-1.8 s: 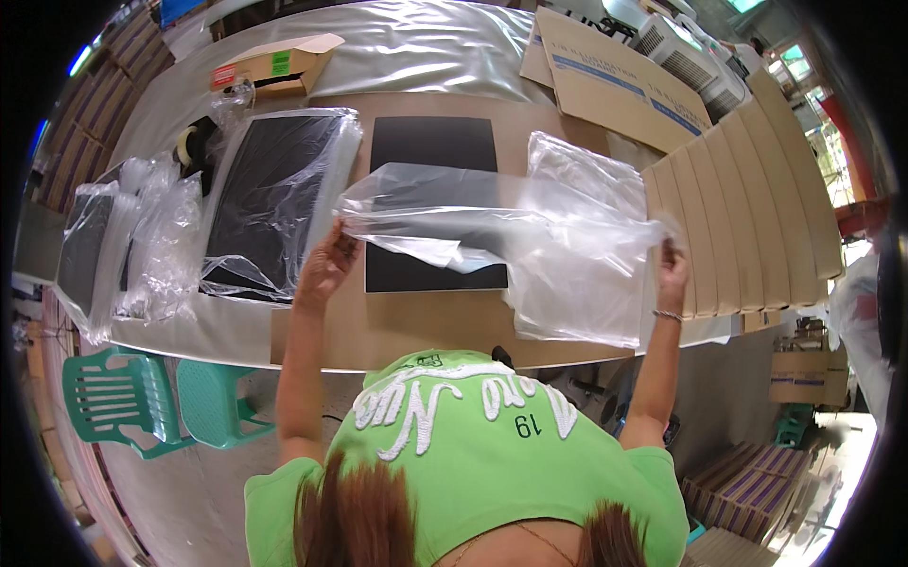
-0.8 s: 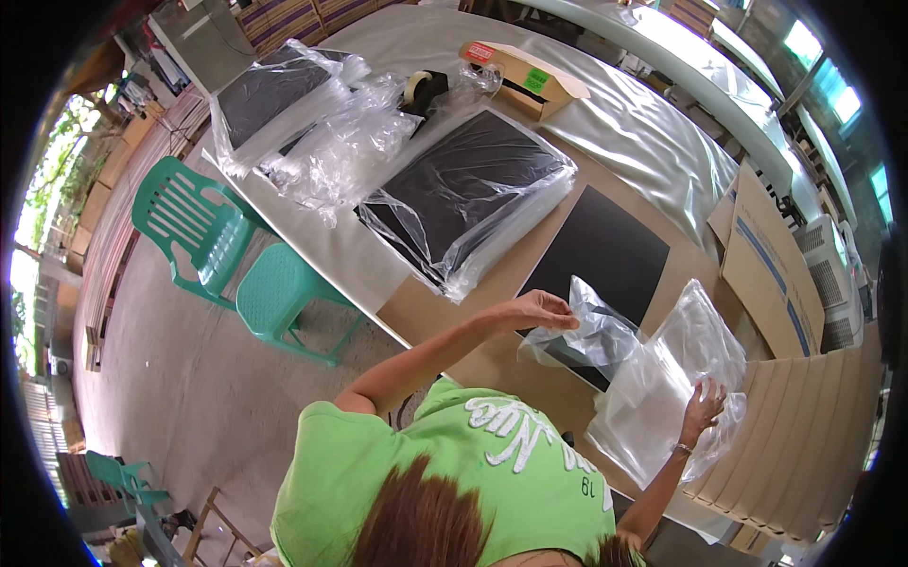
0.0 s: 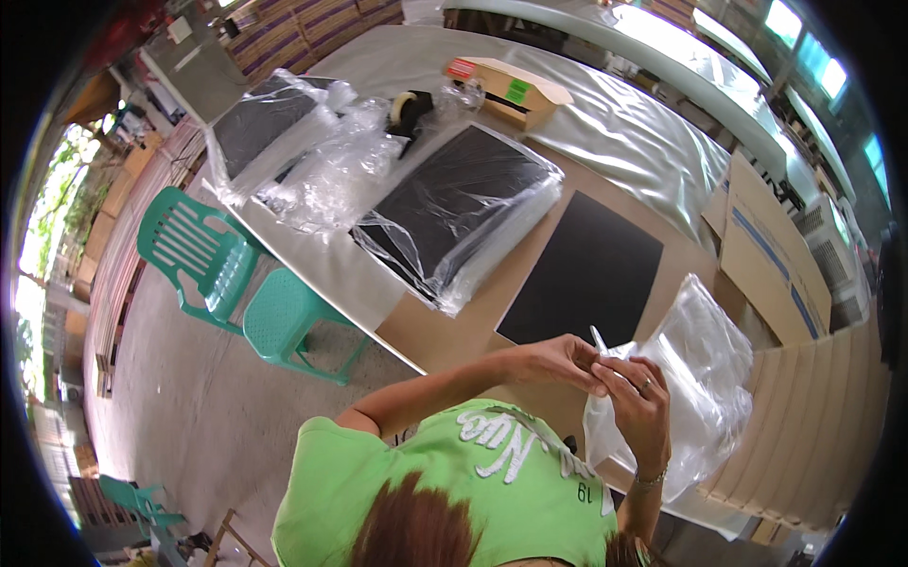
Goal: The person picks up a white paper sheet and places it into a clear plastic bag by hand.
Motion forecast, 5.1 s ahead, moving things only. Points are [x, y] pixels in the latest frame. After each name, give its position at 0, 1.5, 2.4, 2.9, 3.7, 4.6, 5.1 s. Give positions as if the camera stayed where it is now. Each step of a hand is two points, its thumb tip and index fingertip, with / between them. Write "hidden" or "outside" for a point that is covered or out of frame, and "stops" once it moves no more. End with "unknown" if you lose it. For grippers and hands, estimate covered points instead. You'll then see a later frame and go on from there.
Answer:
clear plastic bag: [660, 404] [626, 388] [595, 389] [626, 363] [545, 369] [556, 371] [595, 416]
black sheet with white back: [585, 276] [585, 276] [585, 276] [585, 276] [585, 276] [594, 291] [591, 337]
left hand: [598, 392]/[610, 384] [534, 313]/[572, 337] [474, 374]/[519, 398] [523, 287]/[582, 316] [474, 332]/[485, 323] [468, 334]/[495, 306] [452, 307]/[467, 269]
right hand: [608, 384]/[601, 371] [685, 425]/[666, 408] [719, 400]/[698, 329] [723, 402]/[713, 354] [606, 409]/[619, 388] [635, 406]/[643, 375] [735, 472]/[760, 446]

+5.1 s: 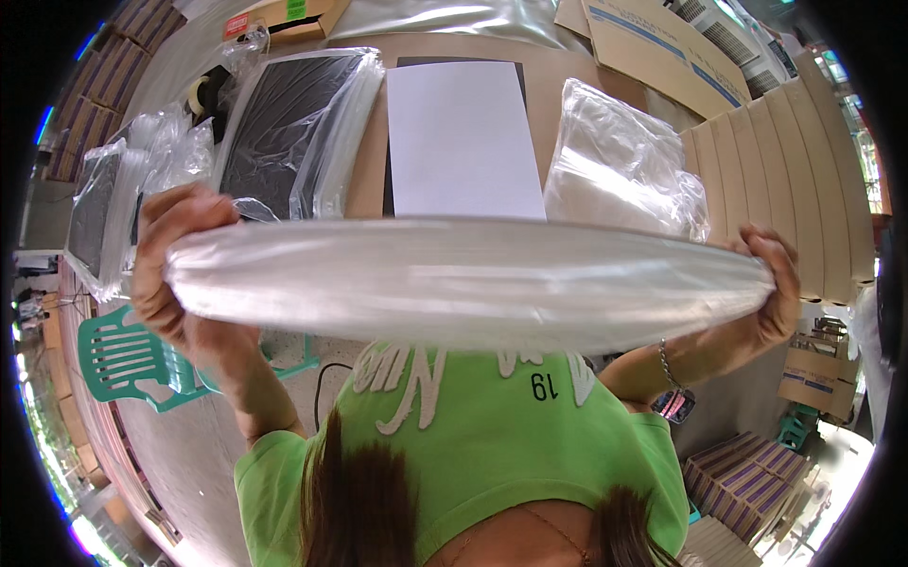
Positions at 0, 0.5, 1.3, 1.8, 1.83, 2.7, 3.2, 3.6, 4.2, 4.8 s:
clear plastic bag: [468, 283] [483, 331] [493, 285] [489, 368] [489, 372] [474, 386] [473, 387] [470, 384] stops
black sheet with white back: [477, 168] [499, 263] [579, 210] [539, 325] [536, 333] [477, 380] [473, 381] stops
left hand: [225, 256]/[221, 205] [276, 335]/[275, 285] [267, 264]/[300, 198] [376, 284]/[379, 233] [381, 277]/[385, 232] [368, 269]/[366, 245] [376, 272]/[374, 252] [376, 257]/[374, 248] [374, 260]/[375, 240] [378, 255]/[374, 262]
right hand: [729, 273]/[749, 231] [707, 283]/[717, 265] [679, 254]/[682, 250] [598, 277]/[585, 266] [589, 276]/[573, 265] [558, 261]/[559, 233] [563, 279]/[570, 242] [549, 261]/[560, 238] [569, 260]/[551, 254] [543, 248]/[538, 251]

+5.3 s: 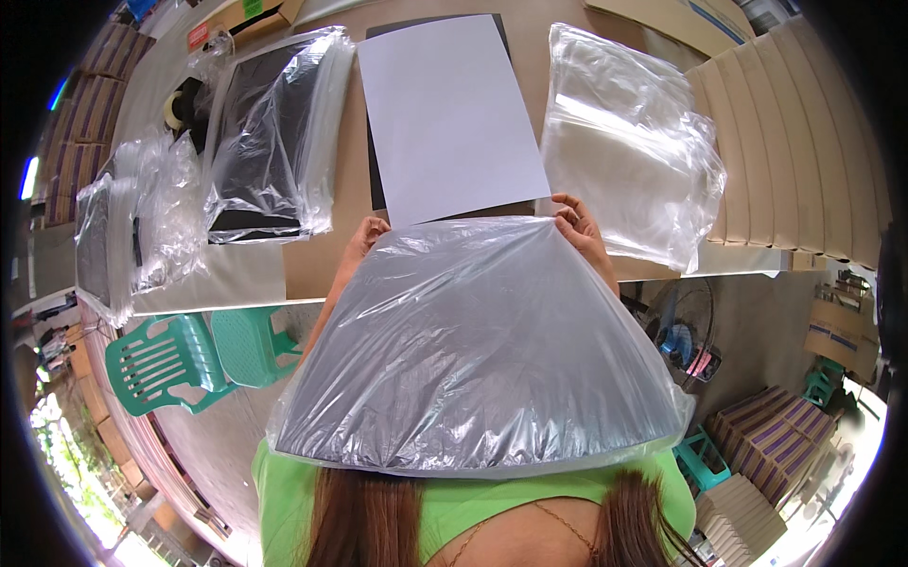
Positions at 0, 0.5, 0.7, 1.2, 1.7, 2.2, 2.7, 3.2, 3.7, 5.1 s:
clear plastic bag: [480, 352] [466, 345] [478, 331] [269, 102] [266, 149] [273, 140] stops
black sheet with white back: [480, 352] [466, 345] [478, 331] [270, 102] [262, 150] [271, 141] stops
clear plastic bag: [629, 146] [629, 146] [629, 146] [629, 146] [629, 146] [629, 146] [629, 146] [629, 146] [629, 146] [542, 137]
left hand: [392, 242]/[384, 228] [391, 255]/[395, 232] [394, 244]/[402, 229] [229, 199]/[229, 182] [203, 203]/[199, 193] [328, 154]/[310, 129] [329, 149]/[310, 127] [381, 151]/[360, 120] [424, 159]/[413, 123] [446, 125]/[437, 103]
right hand: [557, 217]/[557, 199] [544, 251]/[538, 232] [538, 241]/[534, 229] [520, 220]/[516, 215] [562, 212]/[558, 206] [597, 176]/[599, 171] [599, 169]/[605, 170] [589, 162]/[597, 159] [634, 154]/[655, 147] [668, 123]/[651, 107]

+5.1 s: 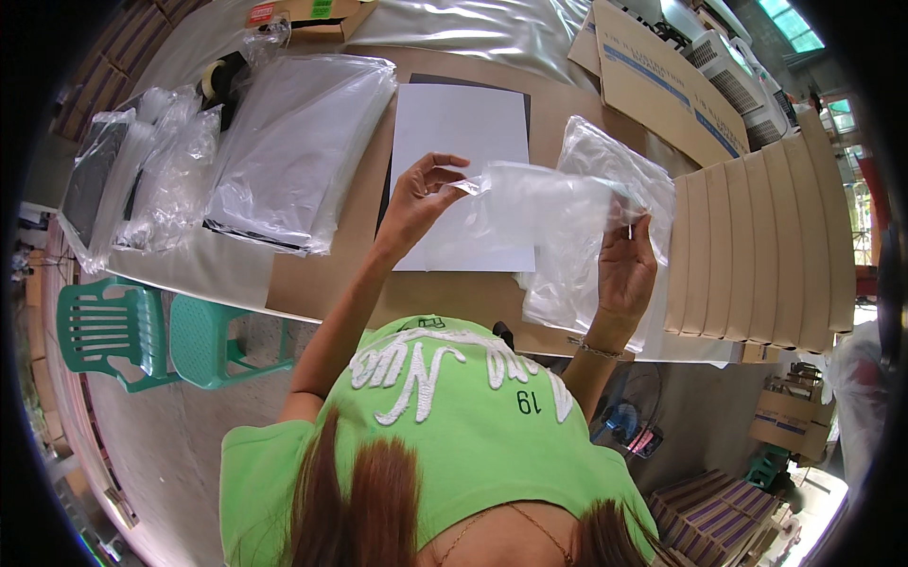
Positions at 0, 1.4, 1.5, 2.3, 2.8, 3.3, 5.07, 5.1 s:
clear plastic bag: [546, 220] [571, 233] [551, 231] [563, 253] [548, 265] [503, 281] [467, 227] [458, 224]
left hand: [467, 189]/[464, 166] [510, 225]/[524, 224] [489, 196]/[507, 195] [482, 215]/[486, 217] [475, 200]/[479, 208] [510, 243]/[509, 248] [369, 172]/[399, 160] [363, 157]/[392, 145]
right hand: [652, 225]/[642, 210] [626, 188]/[622, 187] [639, 197]/[634, 196] [687, 257]/[685, 255] [654, 259]/[677, 254] [513, 259]/[510, 223] [592, 253]/[558, 255] [581, 258]/[545, 262]

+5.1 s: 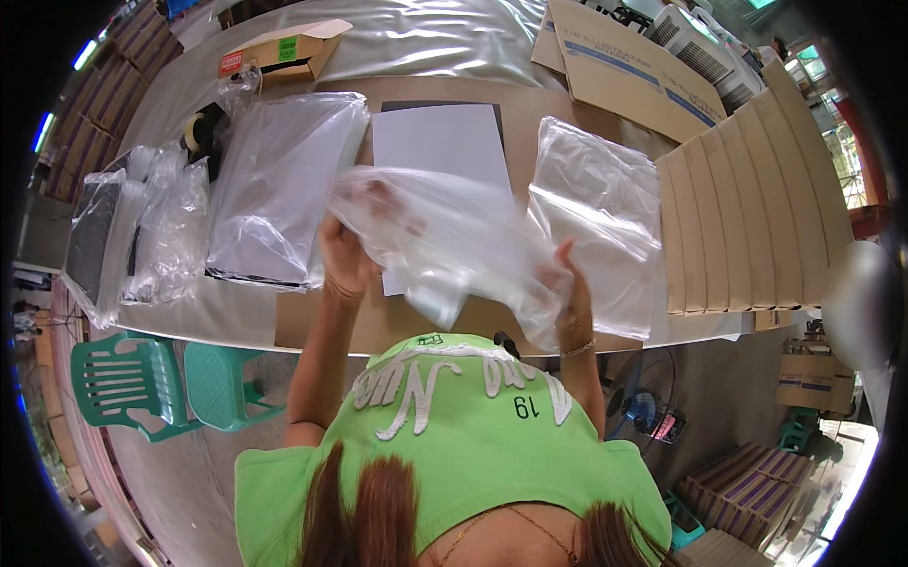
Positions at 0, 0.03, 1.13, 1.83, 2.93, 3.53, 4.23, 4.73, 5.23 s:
white paper sheet: [441, 170] [441, 170] [441, 170] [448, 195] [481, 304] [562, 328] [421, 371] [297, 393] [252, 411]
clear plastic bag: [451, 244] [442, 242] [445, 294] [457, 277] [461, 384] [499, 383] [455, 416] [417, 422] [411, 443]
left hand: [349, 205]/[376, 189] [342, 191]/[368, 176] [350, 300]/[355, 285] [355, 296]/[368, 262] [232, 373]/[200, 319] [260, 351]/[280, 291] [208, 402]/[306, 329] [273, 475]/[288, 433] [253, 469]/[263, 435]
right hand: [579, 249]/[545, 257] [568, 256]/[533, 265] [525, 295]/[531, 284] [559, 268]/[554, 247] [678, 369]/[679, 355] [641, 366]/[634, 339] [643, 384]/[640, 370] [638, 378]/[632, 361] [637, 382]/[627, 370]

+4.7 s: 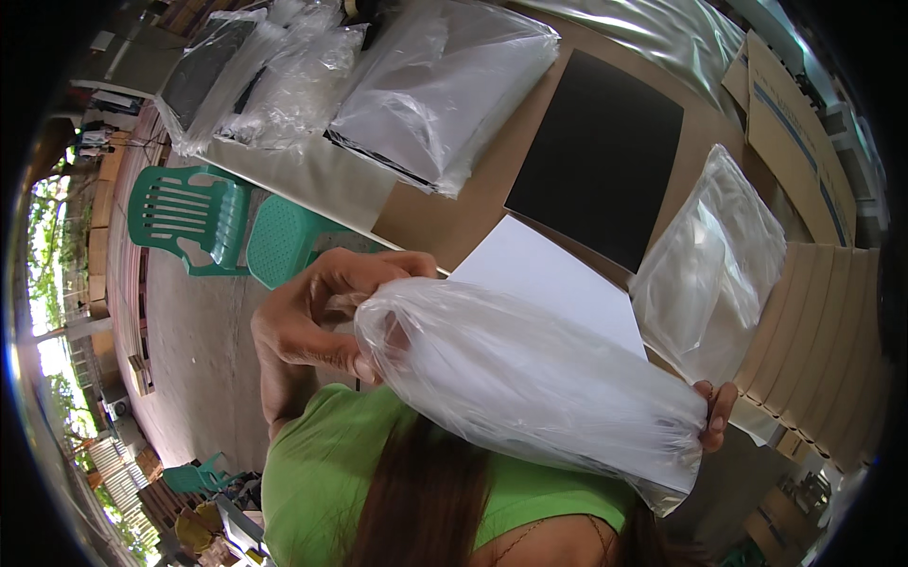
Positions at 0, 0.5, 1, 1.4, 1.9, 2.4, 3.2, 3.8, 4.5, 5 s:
white paper sheet: [539, 340] [530, 340] [544, 335] [548, 335] [546, 338] [544, 341] [542, 342] [556, 351] [535, 345] [534, 347]
clear plastic bag: [532, 386] [519, 405] [535, 373] [541, 374] [542, 358] [545, 354] [544, 351] [557, 356] [535, 350] [535, 352]
left hand: [365, 391]/[405, 348] [331, 368]/[360, 332] [379, 289]/[386, 255] [390, 308]/[435, 210] [417, 269]/[473, 211] [446, 258]/[487, 197] [487, 228]/[510, 195] [502, 220]/[508, 195] [498, 214]/[499, 195] [490, 217]/[496, 208]
right hand: [707, 438]/[710, 420] [708, 441]/[706, 426] [708, 435]/[705, 420] [691, 451]/[700, 435] [688, 412]/[692, 392] [679, 400]/[684, 377] [662, 346]/[661, 317] [657, 338]/[656, 311] [638, 302]/[642, 285] [632, 326]/[638, 300]

